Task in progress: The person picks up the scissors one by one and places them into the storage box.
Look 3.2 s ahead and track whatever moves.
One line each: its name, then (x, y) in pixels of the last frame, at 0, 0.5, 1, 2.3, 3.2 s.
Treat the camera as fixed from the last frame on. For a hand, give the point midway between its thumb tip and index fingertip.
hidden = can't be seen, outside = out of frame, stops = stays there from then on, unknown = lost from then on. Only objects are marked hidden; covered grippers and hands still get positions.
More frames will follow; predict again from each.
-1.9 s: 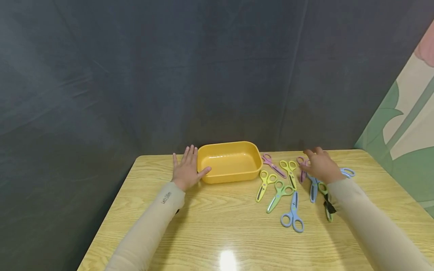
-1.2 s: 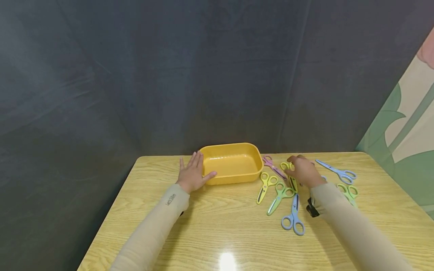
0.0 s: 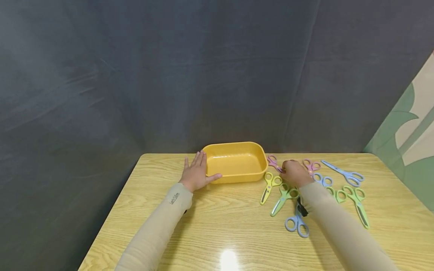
pink scissors: (276, 166) (277, 165) (276, 166) (280, 160) (274, 151)
right hand: (287, 174) (288, 175) (288, 176) (291, 167) (287, 162)

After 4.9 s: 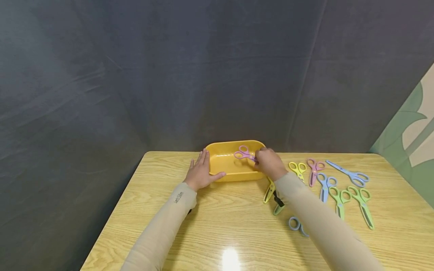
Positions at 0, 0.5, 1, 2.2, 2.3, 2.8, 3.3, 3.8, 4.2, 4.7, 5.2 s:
pink scissors: (248, 155) (246, 159) (244, 162) (241, 166) stops
right hand: (263, 164) (259, 166) (257, 167) (257, 168) (256, 168) (255, 170) (254, 169) (253, 166) (256, 161) (262, 160) (273, 164)

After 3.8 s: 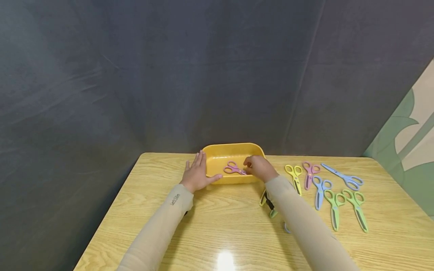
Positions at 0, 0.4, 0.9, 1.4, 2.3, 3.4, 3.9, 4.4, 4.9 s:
yellow scissors: (263, 196) (263, 196) (263, 196) (263, 196) (263, 196) (267, 187) (269, 187) (272, 186) (275, 182)
right hand: (249, 168) (253, 163) (259, 162) (270, 166) (272, 186) (273, 190) (273, 191) (275, 190) (279, 186)

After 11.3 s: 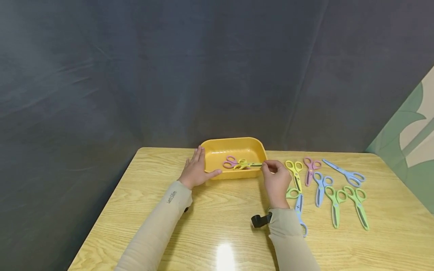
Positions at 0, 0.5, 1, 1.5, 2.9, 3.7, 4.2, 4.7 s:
yellow scissors: (248, 164) (246, 163) (243, 159) (239, 159) stops
right hand: (269, 162) (269, 161) (265, 157) (261, 159) (256, 158) (252, 158) (253, 160) (270, 155)

